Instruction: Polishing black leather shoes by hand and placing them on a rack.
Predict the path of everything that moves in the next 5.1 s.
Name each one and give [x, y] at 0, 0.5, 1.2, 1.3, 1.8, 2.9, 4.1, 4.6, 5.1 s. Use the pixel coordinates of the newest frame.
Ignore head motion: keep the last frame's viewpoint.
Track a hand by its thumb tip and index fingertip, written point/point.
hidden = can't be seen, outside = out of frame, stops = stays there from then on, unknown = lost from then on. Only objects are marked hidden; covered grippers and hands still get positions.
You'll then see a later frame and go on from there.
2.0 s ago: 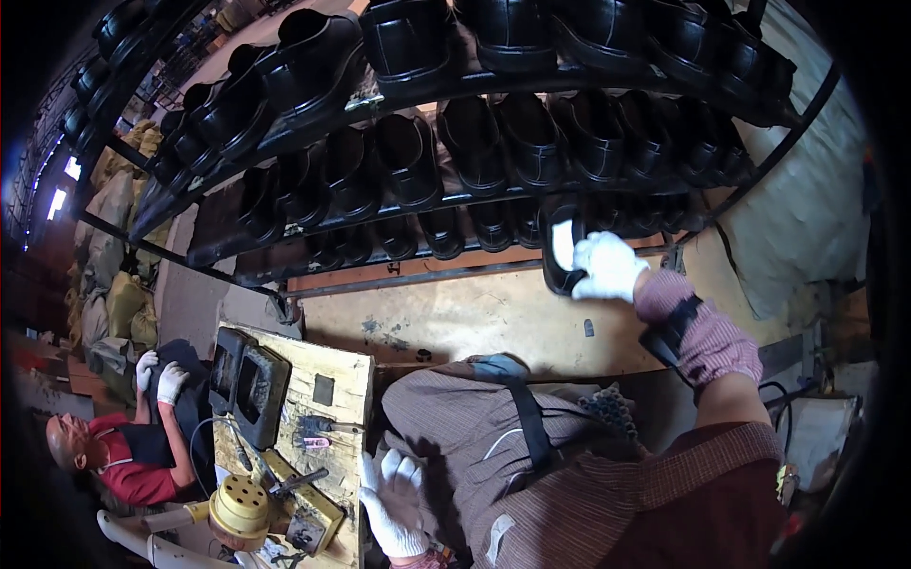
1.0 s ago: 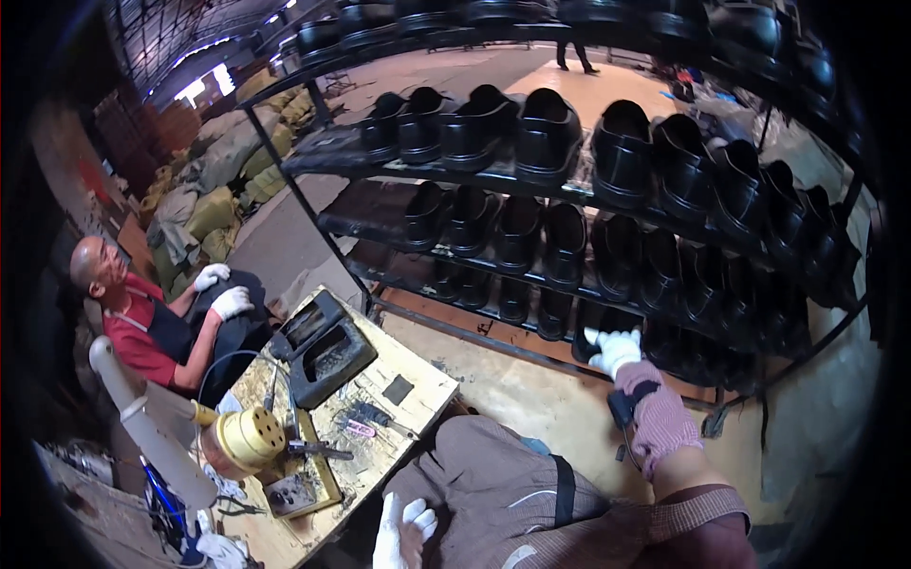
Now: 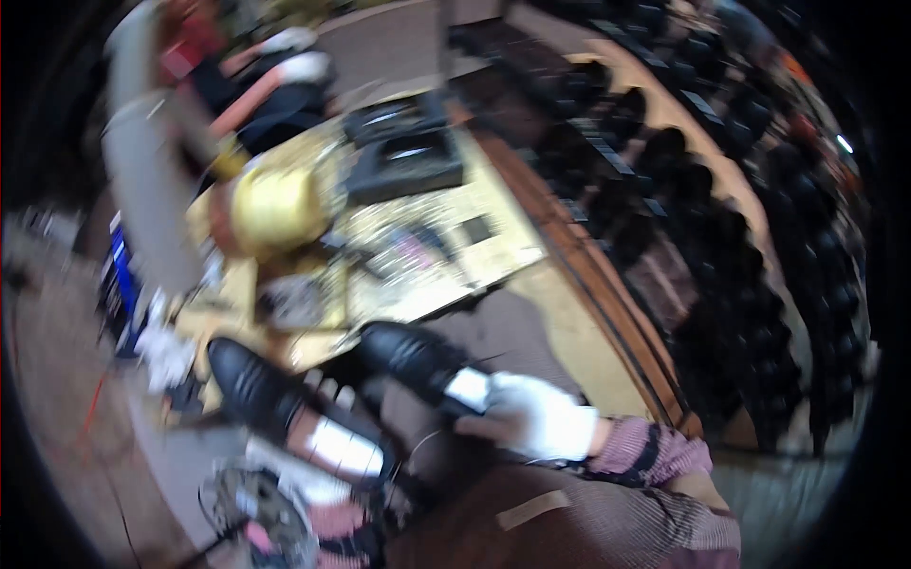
black leather loafer: [296, 413] [259, 328] [271, 358] [283, 370] [263, 358] [414, 356] [425, 367] stops
black leather loafer: [427, 370] [414, 384] [423, 374] [426, 375] [433, 375] [317, 393] [272, 342] [255, 313] [193, 353]
left hand: [250, 447]/[291, 379] [195, 368]/[238, 311] [211, 402]/[252, 348] [220, 410]/[269, 343] [234, 365]/[262, 323] [294, 415]/[363, 369] [244, 359]/[272, 306] [227, 344]/[244, 278] [168, 382]/[188, 319]
right hand: [490, 437]/[465, 418] [488, 414]/[490, 364] [497, 415]/[479, 361] [498, 414]/[479, 359] [498, 405]/[484, 347] [445, 441]/[399, 387] [490, 406]/[481, 357] [487, 404]/[479, 356] [476, 466]/[441, 438]

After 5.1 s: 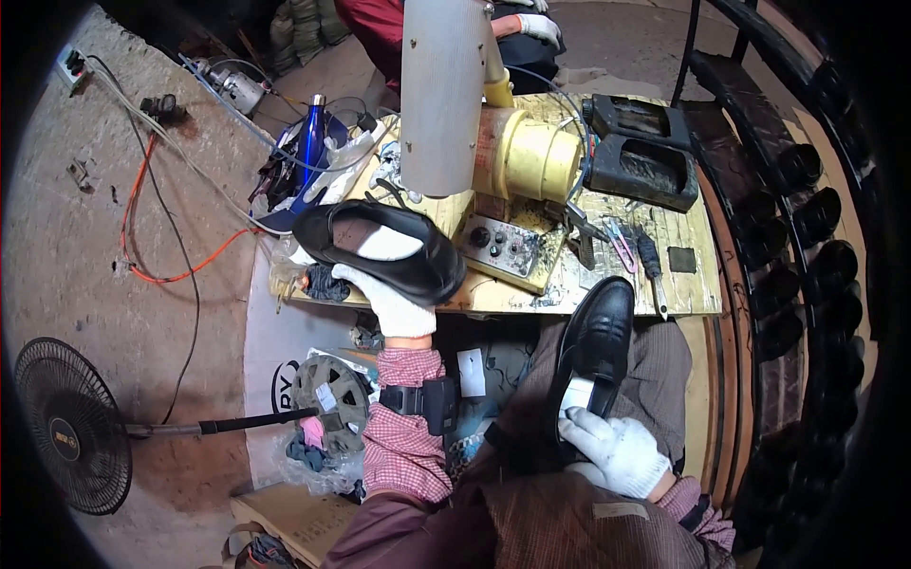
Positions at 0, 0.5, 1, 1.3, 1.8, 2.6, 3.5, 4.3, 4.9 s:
black leather loafer: [592, 363] [665, 376] [754, 360] [769, 439] [801, 399] [801, 399] hidden hidden hidden
black leather loafer: [380, 249] [508, 347] [738, 378] [774, 404] [801, 365] [801, 365] hidden hidden hidden
black leather loafer: hidden hidden [786, 303] [786, 303] [784, 301] [777, 419] [444, 259] [467, 263] [396, 226]
black leather loafer: hidden hidden [792, 346] [792, 346] [792, 324] [794, 433] [602, 392] [604, 386] [605, 383]
left hand: [332, 263]/[381, 214] [494, 339]/[535, 342] [658, 356]/[667, 358] [611, 325]/[616, 311] [562, 341]/[566, 327] [566, 383]/[592, 351] [391, 274]/[452, 239] [407, 271]/[461, 250] [333, 230]/[369, 198]
right hand: [576, 470]/[568, 430] [634, 510]/[656, 475] [636, 501]/[647, 469] [747, 423]/[753, 421] [748, 324]/[775, 304] [714, 467]/[723, 440] [644, 421]/[666, 370] [644, 422]/[649, 375] [644, 421]/[649, 373]

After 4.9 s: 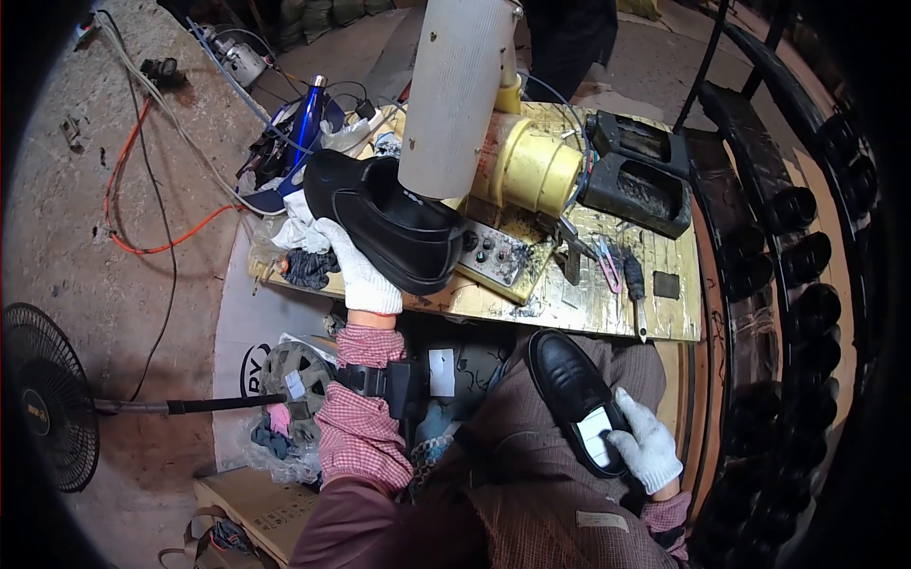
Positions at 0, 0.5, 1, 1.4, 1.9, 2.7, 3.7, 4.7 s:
black leather loafer: [384, 220] [442, 311] [419, 328] [452, 357] [528, 388] [547, 407] [524, 379] [563, 374]
black leather loafer: [579, 400] [578, 420] [578, 420] [589, 408] [617, 424] [617, 424] [613, 409] [437, 267]
small black-headed brush: [636, 290] [636, 290] [636, 290] [636, 290] [636, 290] [621, 356] [650, 293] [650, 293]
left hand: [320, 217]/[360, 188] [377, 298]/[433, 274] [351, 319]/[423, 295] [430, 347]/[493, 338] [469, 365]/[527, 368] [487, 398]/[541, 390] [480, 361]/[540, 372] [375, 264]/[441, 241]
right hand: [613, 439]/[622, 393] [648, 424]/[656, 350] [566, 470]/[566, 436] [625, 433]/[628, 395] [637, 386]/[654, 344] [605, 394]/[628, 343] [631, 439]/[638, 401] [626, 430]/[635, 395]

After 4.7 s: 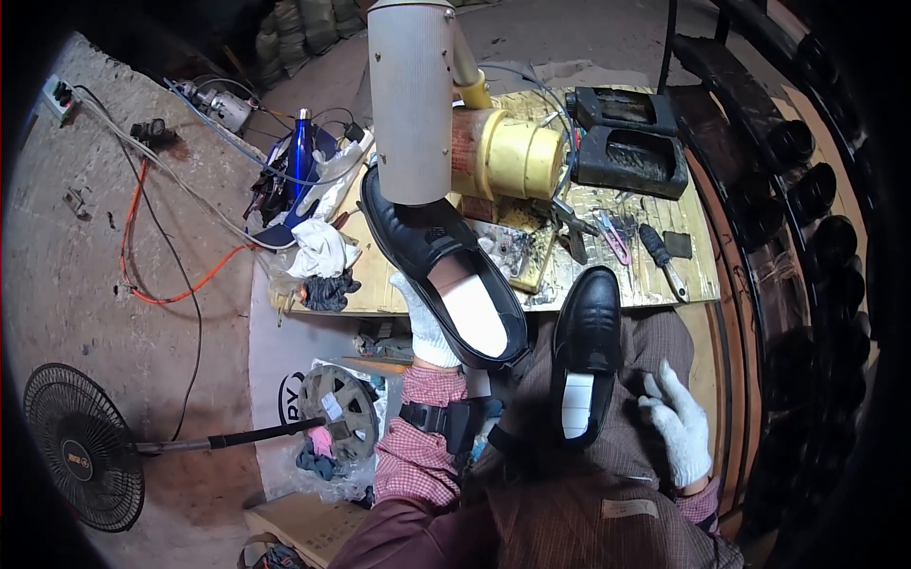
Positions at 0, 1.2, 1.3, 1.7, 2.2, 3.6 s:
black leather loafer: [444, 270] [415, 265] [420, 299] [501, 390] [483, 384] [471, 327]
left hand: [385, 277]/[447, 245] [393, 264]/[431, 240] [418, 297]/[455, 272] [503, 384]/[542, 383] [500, 384]/[528, 405] [431, 354]/[471, 324]
right hand: [656, 402]/[663, 365] [637, 402]/[643, 357] [638, 395]/[642, 350] [550, 356]/[543, 304] [571, 382]/[590, 310] [610, 423]/[638, 360]

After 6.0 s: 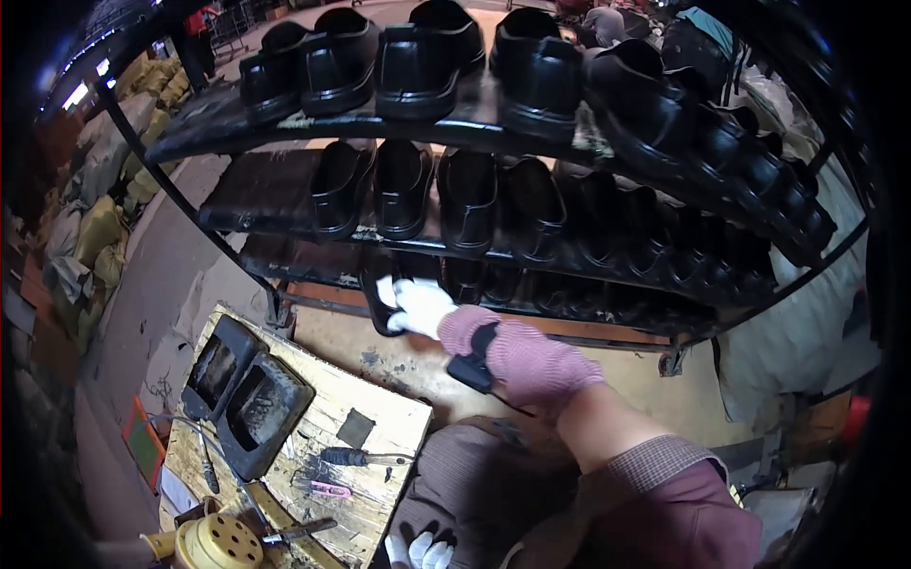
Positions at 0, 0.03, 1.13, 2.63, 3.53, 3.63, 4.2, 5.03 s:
black leather loafer: [382, 290] [385, 300] outside outside outside outside outside outside
black leather loafer: [420, 277] [426, 287] outside outside outside outside outside [446, 527]
left hand: [390, 551]/[400, 523] [390, 550]/[400, 522] outside outside outside outside outside outside
right hand: [394, 323]/[392, 295] [398, 326]/[398, 301] [522, 567]/outside [499, 539]/[463, 517] [497, 525]/[467, 497] [497, 527]/[468, 500] outside [495, 515]/[453, 494]

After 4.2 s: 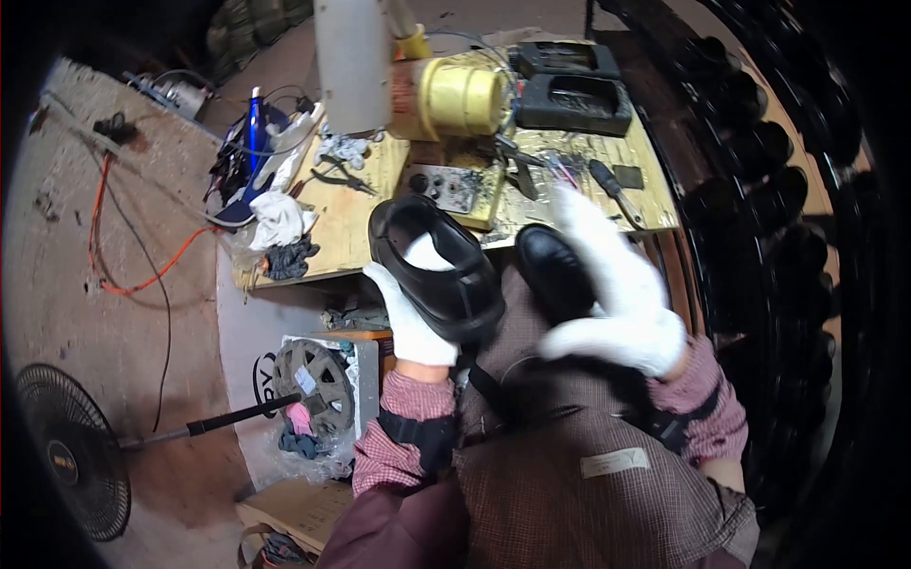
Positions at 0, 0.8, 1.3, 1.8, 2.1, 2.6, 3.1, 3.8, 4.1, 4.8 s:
black leather loafer: [434, 267] [415, 239] [537, 286] [537, 286] [537, 286] [537, 286] [537, 286] [537, 286] [537, 286] [534, 376]
black leather loafer: [558, 284] [577, 298] [630, 299] [442, 286] [399, 223] [395, 216] [394, 223] [372, 216] [368, 207] [533, 273]
left hand: [363, 266]/[431, 229] [363, 263]/[412, 233] [477, 281]/[471, 265] [431, 278]/[491, 259] [351, 243]/[409, 202] [351, 223]/[411, 188] [359, 221]/[416, 195] [357, 215]/[393, 181] [322, 209]/[360, 176] [481, 306]/[491, 275]
right hand: [545, 337]/[558, 234] [617, 330]/[618, 284] [670, 346]/[669, 301] [592, 361]/[578, 306] [686, 320]/[693, 283] [681, 317]/[686, 283] [669, 315]/[675, 279] [653, 309]/[657, 275] [637, 312]/[642, 274] [580, 399]/[561, 383]

